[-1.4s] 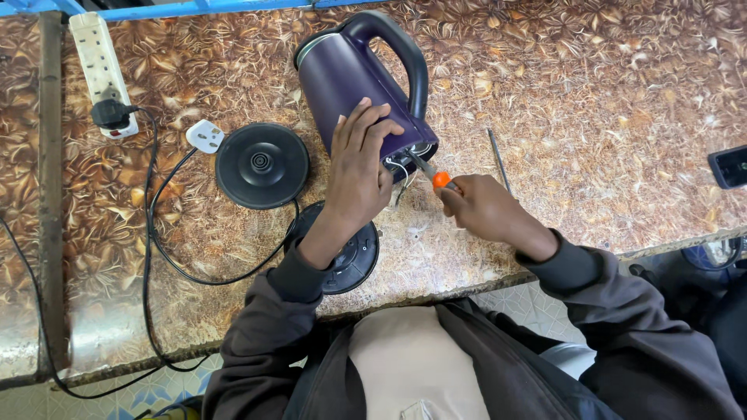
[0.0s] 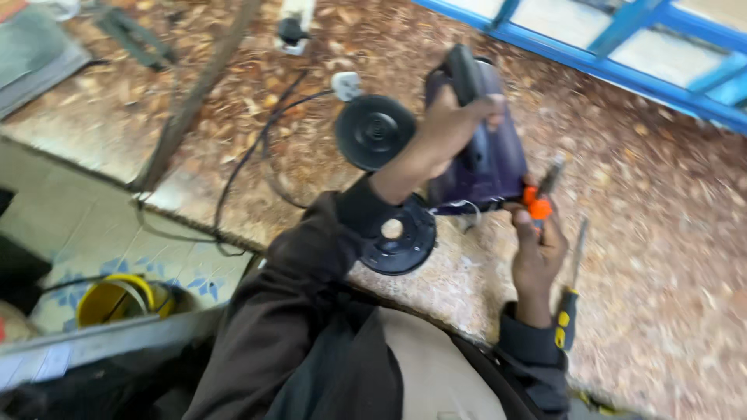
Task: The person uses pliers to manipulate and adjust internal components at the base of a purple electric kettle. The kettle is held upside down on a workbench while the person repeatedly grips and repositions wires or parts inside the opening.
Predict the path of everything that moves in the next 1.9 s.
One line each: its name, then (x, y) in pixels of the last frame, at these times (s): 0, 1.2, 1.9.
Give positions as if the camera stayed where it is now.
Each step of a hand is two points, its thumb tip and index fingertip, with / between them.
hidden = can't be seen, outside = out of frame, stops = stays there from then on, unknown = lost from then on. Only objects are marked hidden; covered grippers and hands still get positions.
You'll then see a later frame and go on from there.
purple electric kettle: (476, 134) (496, 140) (509, 138)
orange-handled pliers: (538, 203) (490, 251) (499, 254)
left hand: (497, 104)/(496, 92) (521, 83)/(508, 90) (574, 96)/(553, 97)
right hand: (520, 213)/(508, 206) (496, 262)/(473, 253) (507, 262)/(498, 279)

